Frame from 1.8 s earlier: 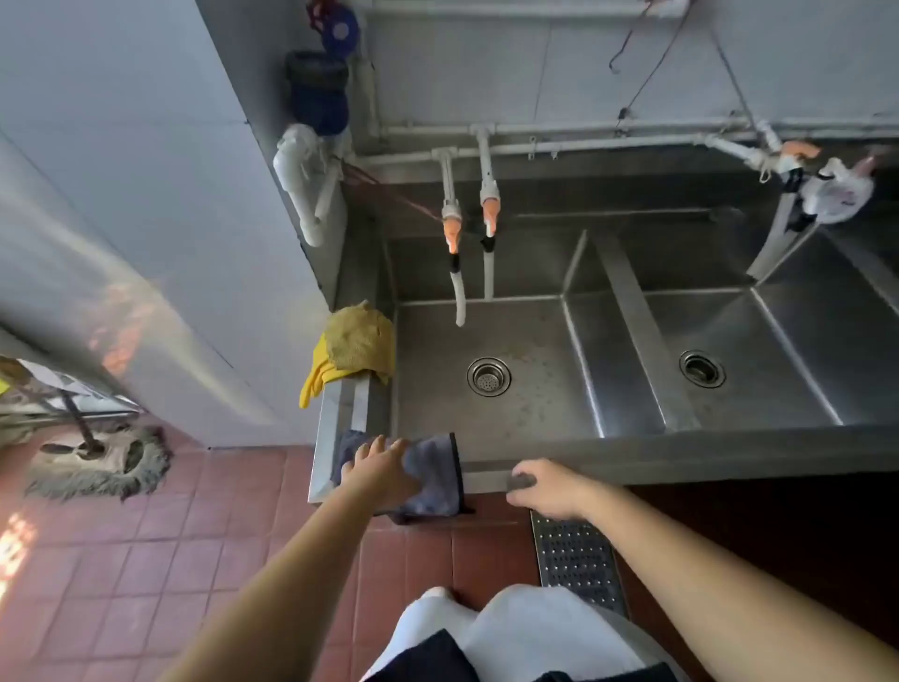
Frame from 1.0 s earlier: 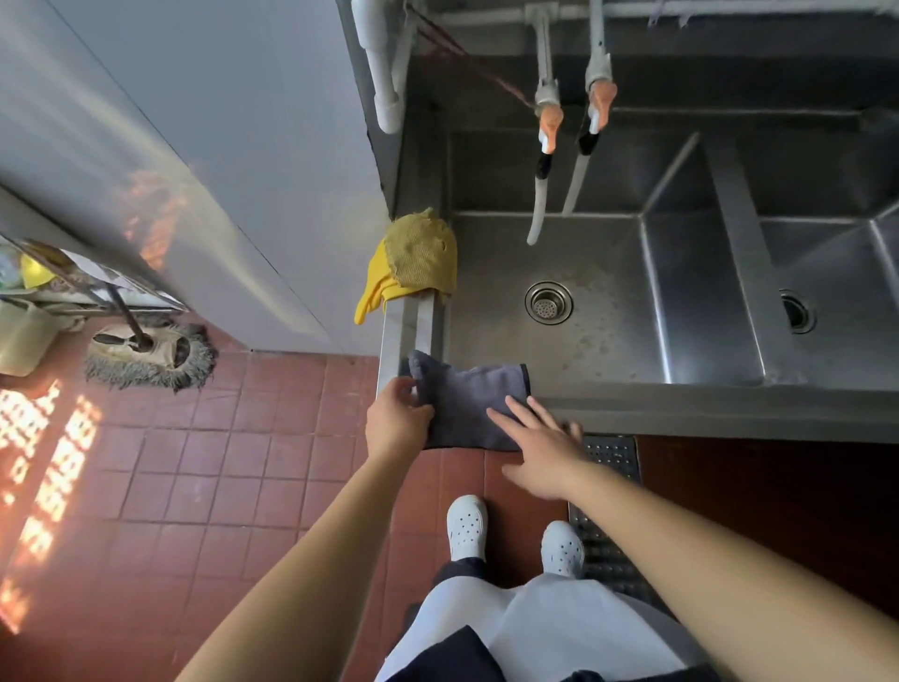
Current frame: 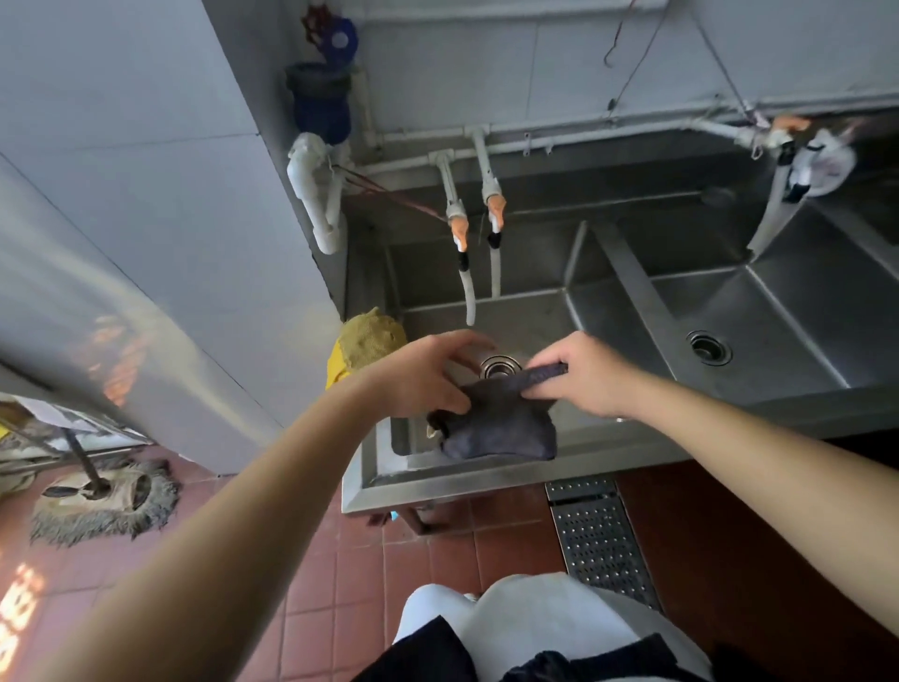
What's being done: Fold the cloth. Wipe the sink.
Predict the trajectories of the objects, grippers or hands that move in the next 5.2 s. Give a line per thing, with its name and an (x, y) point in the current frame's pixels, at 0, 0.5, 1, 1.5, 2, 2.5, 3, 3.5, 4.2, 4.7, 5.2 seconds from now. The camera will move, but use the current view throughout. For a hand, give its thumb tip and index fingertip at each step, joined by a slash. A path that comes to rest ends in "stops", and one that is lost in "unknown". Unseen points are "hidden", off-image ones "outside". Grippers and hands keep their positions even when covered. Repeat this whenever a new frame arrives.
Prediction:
dark gray cloth: (499, 416) (585, 385) (574, 460) (564, 434) (565, 437) (561, 440) (563, 459) (556, 424) (540, 362) (510, 387) (447, 301)
left hand: (459, 408)/(494, 360) (532, 363)/(551, 351) (541, 508)/(556, 490) (532, 416)/(524, 399) (576, 481)/(551, 421) (563, 479)/(548, 426) (521, 469)/(535, 447) (525, 408)/(530, 393) (529, 363)/(532, 343) (507, 383)/(507, 381) (453, 310)/(455, 301)
right hand: (524, 394)/(536, 397) (633, 363)/(616, 361) (635, 510)/(614, 497) (599, 419)/(601, 418) (572, 484)/(574, 427) (586, 467)/(568, 430) (589, 453)/(582, 456) (572, 427)/(560, 419) (549, 366)/(543, 363) (505, 378)/(502, 364) (522, 370)/(518, 366)

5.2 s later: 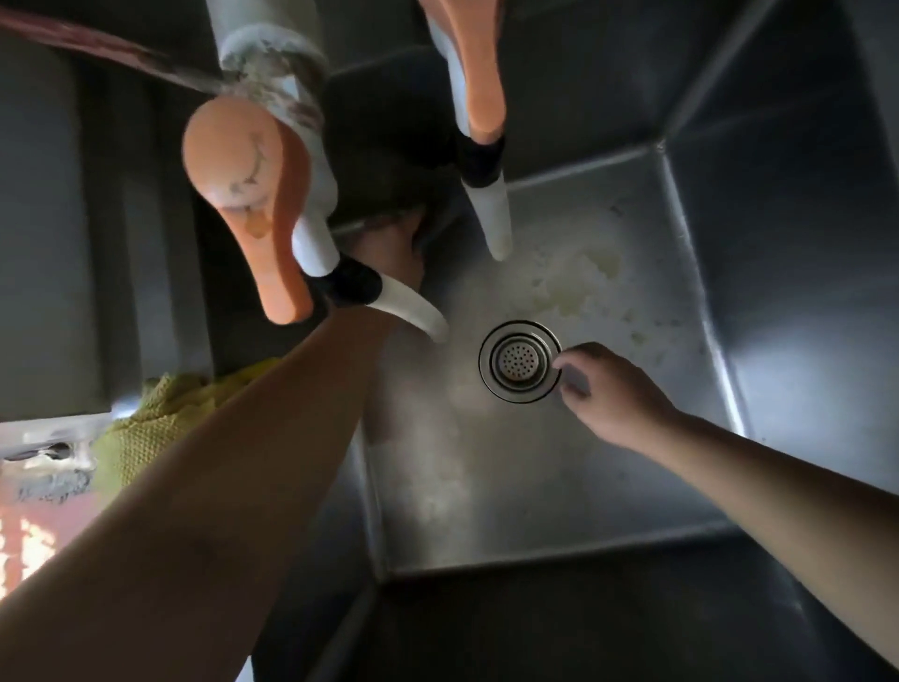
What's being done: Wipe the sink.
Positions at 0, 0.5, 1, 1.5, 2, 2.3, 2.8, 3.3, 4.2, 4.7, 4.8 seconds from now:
dark gray cloth: (400, 225) (417, 247) (368, 245) (384, 332) (418, 487) (407, 506) (423, 485) (430, 521) (432, 428) (531, 491) (531, 488)
left hand: (415, 248)/(420, 220) (478, 256)/(442, 215) (413, 260)/(383, 220) (438, 350)/(403, 313) (469, 521)/(443, 463) (460, 563)/(445, 494) outside outside outside outside/(299, 644) (446, 661)/(415, 561)
right hand: (563, 385)/(553, 366) (562, 388)/(586, 329) (553, 387)/(577, 329) (566, 392)/(578, 336) (541, 478)/(534, 410) (523, 506)/(510, 436) (381, 550)/(362, 487) (461, 567)/(405, 555) (446, 482)/(408, 450) (574, 542)/(520, 531) (568, 555)/(520, 535)

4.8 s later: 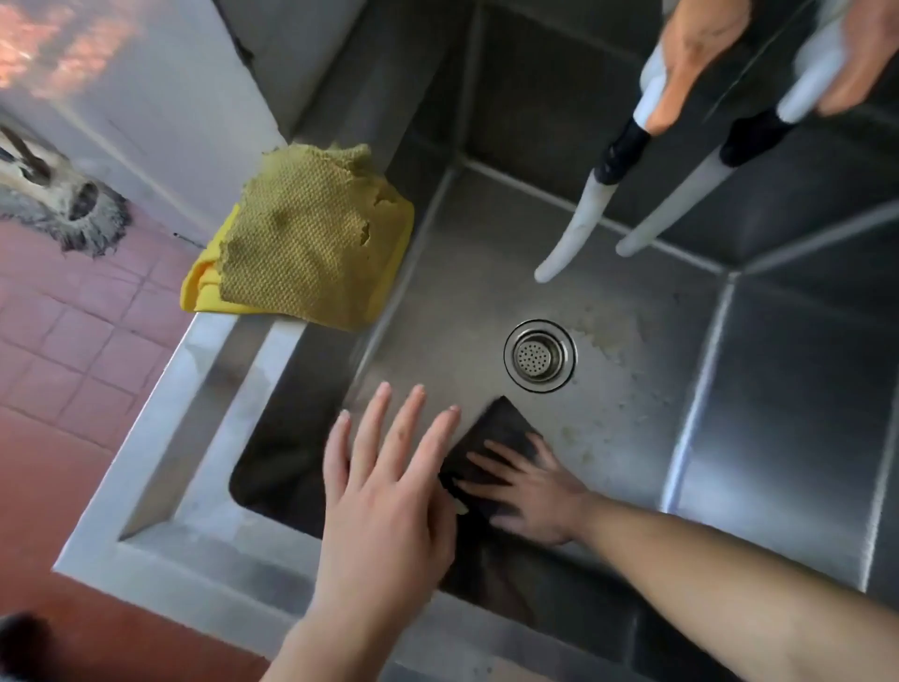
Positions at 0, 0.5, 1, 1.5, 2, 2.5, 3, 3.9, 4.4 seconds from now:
dark gray cloth: (494, 450) (537, 272) (618, 355) (626, 288) (581, 324) (686, 276) (671, 366) (617, 499) (618, 489)
left hand: (429, 488)/(446, 406) (457, 385)/(461, 337) (467, 412)/(469, 349) (470, 409)/(465, 352) (477, 407)/(469, 353) (471, 407)/(467, 355) (473, 408)/(461, 353) (465, 419)/(463, 356) (472, 415)/(465, 354)
right hand: (493, 516)/(462, 480) (509, 302)/(510, 265) (554, 375)/(588, 337) (560, 296)/(589, 263) (536, 342)/(554, 308) (639, 290)/(656, 259) (617, 381)/(652, 354) (592, 511)/(623, 487) (592, 472)/(615, 479)

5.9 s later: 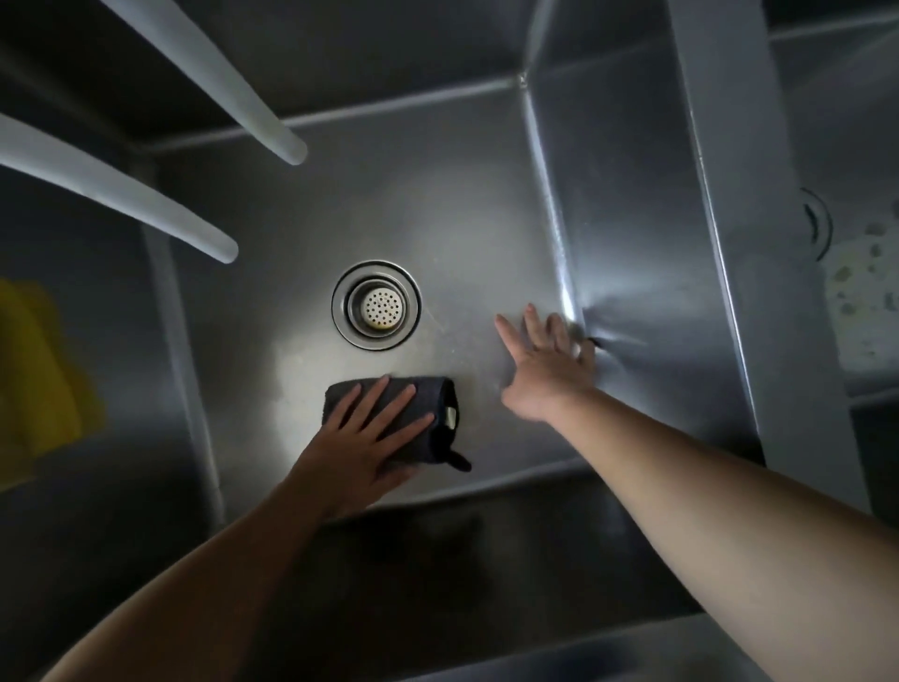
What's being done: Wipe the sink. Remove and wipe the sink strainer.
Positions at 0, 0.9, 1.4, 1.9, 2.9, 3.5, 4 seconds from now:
dark gray cloth: (393, 418) (425, 262) (465, 377) (463, 362) (445, 351) (439, 336) (437, 335)
perforated metal sink strainer: (379, 307) (379, 307) (379, 307) (385, 305) (369, 311) (376, 314) (367, 321)
left hand: (410, 462)/(423, 410) (471, 289)/(458, 243) (396, 328)/(398, 298) (359, 302)/(318, 277) (343, 317)/(334, 316) (366, 329)/(343, 302) (371, 345)/(364, 314)
right hand: (517, 385)/(504, 313) (498, 410)/(493, 343) (476, 417)/(474, 353) (479, 433)/(450, 358) (437, 381)/(429, 323) (425, 348)/(410, 315) (410, 379)/(382, 323)

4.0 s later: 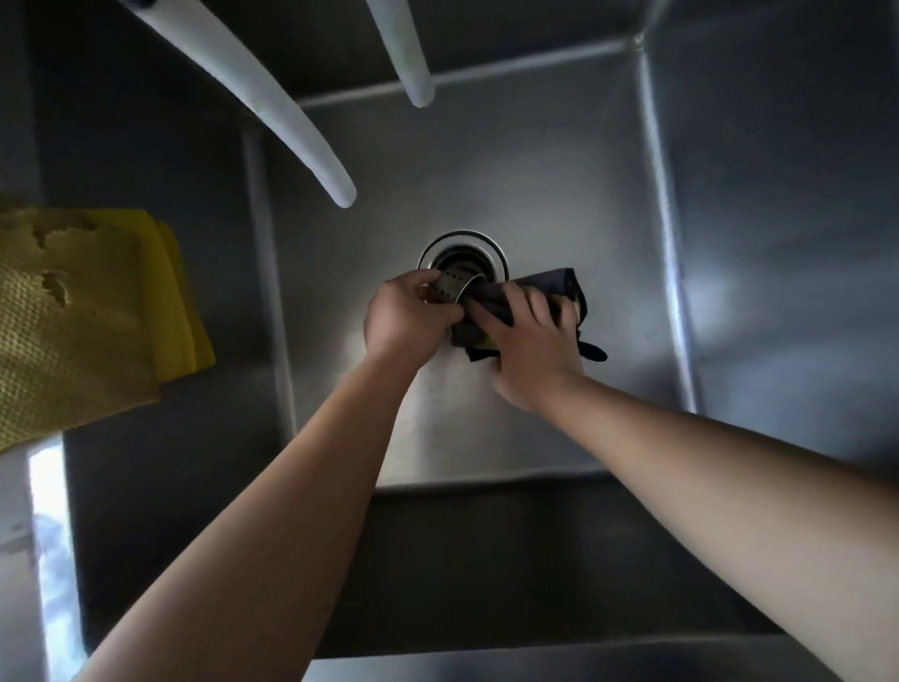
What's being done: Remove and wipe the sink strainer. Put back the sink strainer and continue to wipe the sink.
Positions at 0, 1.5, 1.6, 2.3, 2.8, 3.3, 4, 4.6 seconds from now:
dark gray cloth: (521, 311) (525, 341) (524, 338) (555, 323) (545, 361) (545, 361) (547, 351) (338, 401)
perforated metal sink strainer: (455, 290) (457, 353) (465, 347) (427, 285) (454, 272) (449, 281) (461, 279) (461, 279)
left hand: (463, 310)/(456, 280) (459, 390)/(478, 332) (466, 380)/(482, 313) (442, 320)/(417, 256) (479, 305)/(440, 250) (421, 379)/(356, 312) (406, 390)/(376, 344) (252, 524)/(244, 454)
right hand: (493, 353)/(469, 292) (527, 364)/(485, 353) (518, 371)/(487, 356) (540, 343)/(519, 296) (427, 306)/(440, 246) (450, 303)/(447, 250) (531, 413)/(504, 358) (361, 455)/(310, 449)

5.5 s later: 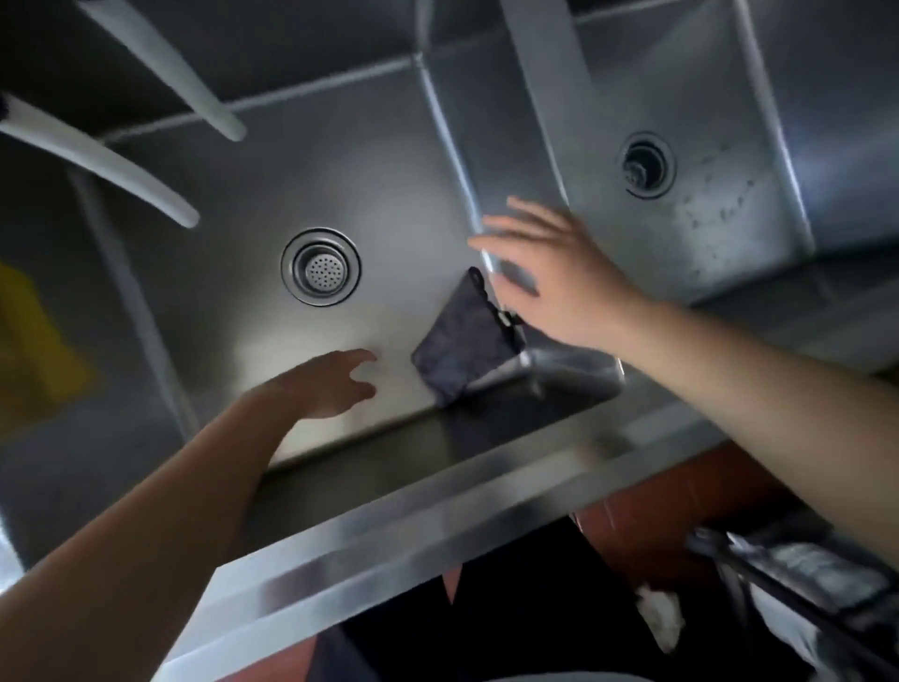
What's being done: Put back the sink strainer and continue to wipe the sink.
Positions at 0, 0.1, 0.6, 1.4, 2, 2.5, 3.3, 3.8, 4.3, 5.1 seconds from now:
dark gray cloth: (468, 340) (468, 340) (478, 340) (479, 121) (641, 219) (668, 410) (166, 661) (62, 670) (500, 493) outside
left hand: (373, 389)/(374, 357) (423, 373)/(413, 340) (469, 339)/(453, 318) (481, 157)/(480, 137) (593, 283)/(610, 249) (652, 438)/(660, 401) outside outside (352, 546)/(334, 452) (732, 410)/(692, 353)
right hand: (491, 275)/(470, 242) (586, 267)/(566, 232) (591, 314)/(604, 239) (590, 315)/(598, 246) (651, 277)/(619, 260) (699, 438)/(664, 411) (256, 637)/(213, 602) outside (537, 531)/(462, 519) outside/(894, 311)

